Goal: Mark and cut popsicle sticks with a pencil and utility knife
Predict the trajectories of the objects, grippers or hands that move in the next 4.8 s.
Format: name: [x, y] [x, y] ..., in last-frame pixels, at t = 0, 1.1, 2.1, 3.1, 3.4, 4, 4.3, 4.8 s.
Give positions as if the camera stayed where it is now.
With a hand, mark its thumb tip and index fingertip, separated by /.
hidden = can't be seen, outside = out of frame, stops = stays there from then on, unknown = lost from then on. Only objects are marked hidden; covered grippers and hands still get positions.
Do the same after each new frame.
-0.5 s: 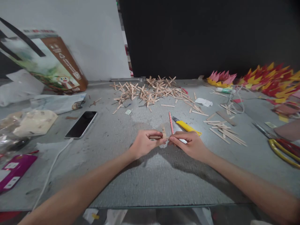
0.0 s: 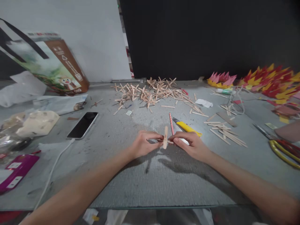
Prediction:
left hand: [165, 143]/[167, 143] [158, 131]/[154, 121] [167, 138]/[164, 125] [167, 139]/[165, 130] [167, 142]/[166, 129] [168, 143]/[171, 129] [169, 145]/[171, 132] [168, 145]/[172, 132]
right hand: [173, 140]/[169, 142] [174, 133]/[175, 136] [172, 136]/[171, 139] [171, 139]/[169, 141] [172, 138]/[170, 140] [172, 141]/[170, 142] stops

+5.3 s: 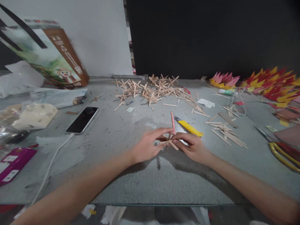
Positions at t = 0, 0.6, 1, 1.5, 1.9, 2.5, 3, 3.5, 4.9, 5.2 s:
interlocked popsicle stick cross: [170, 141] [169, 141] [169, 140] [169, 138] [168, 138] [170, 141] [171, 142] [170, 140] [171, 133] [170, 130]
left hand: [171, 144]/[175, 132] [171, 143]/[174, 130] [172, 143]/[173, 129] [170, 136]/[170, 131] [171, 137]/[169, 131] [171, 139]/[170, 132] [172, 141]/[171, 134] [171, 140]/[169, 133] [174, 142]/[172, 129] [172, 137]/[166, 128]
right hand: [174, 142]/[170, 143] [174, 142]/[170, 143] [173, 141]/[170, 143] [173, 138]/[169, 136] [173, 139]/[168, 135] [173, 141]/[168, 139] [174, 142]/[169, 140] [173, 142]/[166, 138] [174, 134]/[173, 134] [175, 133]/[173, 132]

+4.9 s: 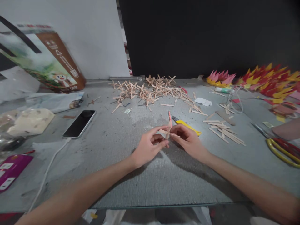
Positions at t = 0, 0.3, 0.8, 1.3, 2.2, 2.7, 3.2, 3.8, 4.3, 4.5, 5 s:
interlocked popsicle stick cross: [168, 133] [167, 130] [166, 132] [165, 134] [165, 129] [166, 131] [166, 130] [173, 92] hidden hidden hidden
left hand: [171, 142]/[169, 129] [169, 138]/[163, 128] [170, 140]/[164, 131] [167, 141]/[162, 134] [166, 134]/[161, 125] [166, 134]/[161, 124] [154, 127]/[153, 121] [148, 126]/[146, 123] stops
right hand: [171, 135]/[171, 135] [172, 133]/[171, 132] [172, 135]/[169, 133] [169, 137]/[168, 139] [175, 132]/[171, 128] [171, 137]/[170, 134] [171, 132]/[173, 136] [175, 92]/[175, 94] [207, 109]/[209, 111] [212, 127]/[213, 123] [204, 117]/[207, 120]

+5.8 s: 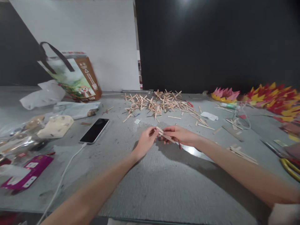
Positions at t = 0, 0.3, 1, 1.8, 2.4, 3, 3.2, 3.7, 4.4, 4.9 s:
pink pencil: [179, 141] [179, 141] [179, 141] [179, 141] [179, 141] [179, 141] [179, 141] [179, 141] [179, 141] [180, 127]
wooden popsicle stick: [166, 137] [167, 137] [164, 143] [164, 143] [164, 143] [164, 143] [162, 138] [159, 138] [167, 135] [166, 127]
wooden popsicle stick: [169, 139] [169, 139] [167, 148] [167, 148] [167, 148] [167, 148] [167, 148] [164, 142] hidden hidden
wooden popsicle stick: hidden hidden hidden hidden [243, 156] [225, 153] [187, 152] [159, 152] stops
left hand: [159, 129]/[159, 131] [160, 131]/[159, 133] [156, 126]/[154, 134] [157, 129]/[159, 132] [156, 131]/[158, 132] [161, 141]/[160, 142] [158, 137]/[157, 138] [152, 134]/[153, 136] [162, 140]/[167, 141] [163, 132]/[167, 132]
right hand: [162, 134]/[160, 137] [162, 133]/[162, 137] [164, 130]/[166, 138] [219, 126]/[221, 125] unknown

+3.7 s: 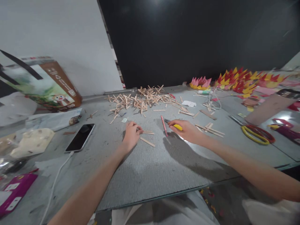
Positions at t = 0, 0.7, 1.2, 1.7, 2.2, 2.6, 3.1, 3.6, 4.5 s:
pink pencil: [164, 126] [164, 126] [162, 118] [159, 119] [160, 114] [160, 115] [164, 112] [170, 111] [166, 104]
wooden popsicle stick: [146, 132] [152, 128] [151, 121] [150, 121] [151, 120] [148, 121] [150, 124] [150, 123] [151, 126]
wooden popsicle stick: [148, 133] hidden hidden hidden hidden [143, 106] stops
left hand: [141, 130]/[141, 131] [150, 133]/[154, 133] [150, 125]/[154, 125] [150, 126]/[152, 126] [151, 126]/[153, 124] [151, 127]/[152, 123] [153, 128]/[152, 124] [152, 127]/[153, 125] [154, 131]/[153, 123]
right hand: [171, 127]/[168, 129] [176, 132]/[175, 134] [163, 129]/[162, 126] [165, 130]/[161, 129] [165, 131]/[160, 128] [169, 127]/[169, 128] [171, 122]/[169, 121] [168, 122]/[164, 124] [166, 109]/[165, 105]

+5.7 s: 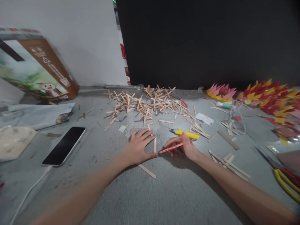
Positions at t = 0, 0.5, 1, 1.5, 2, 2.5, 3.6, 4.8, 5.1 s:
right hand: [182, 133]/[165, 147] [173, 139]/[164, 146] [167, 146]/[161, 146] [164, 147]/[163, 150] stops

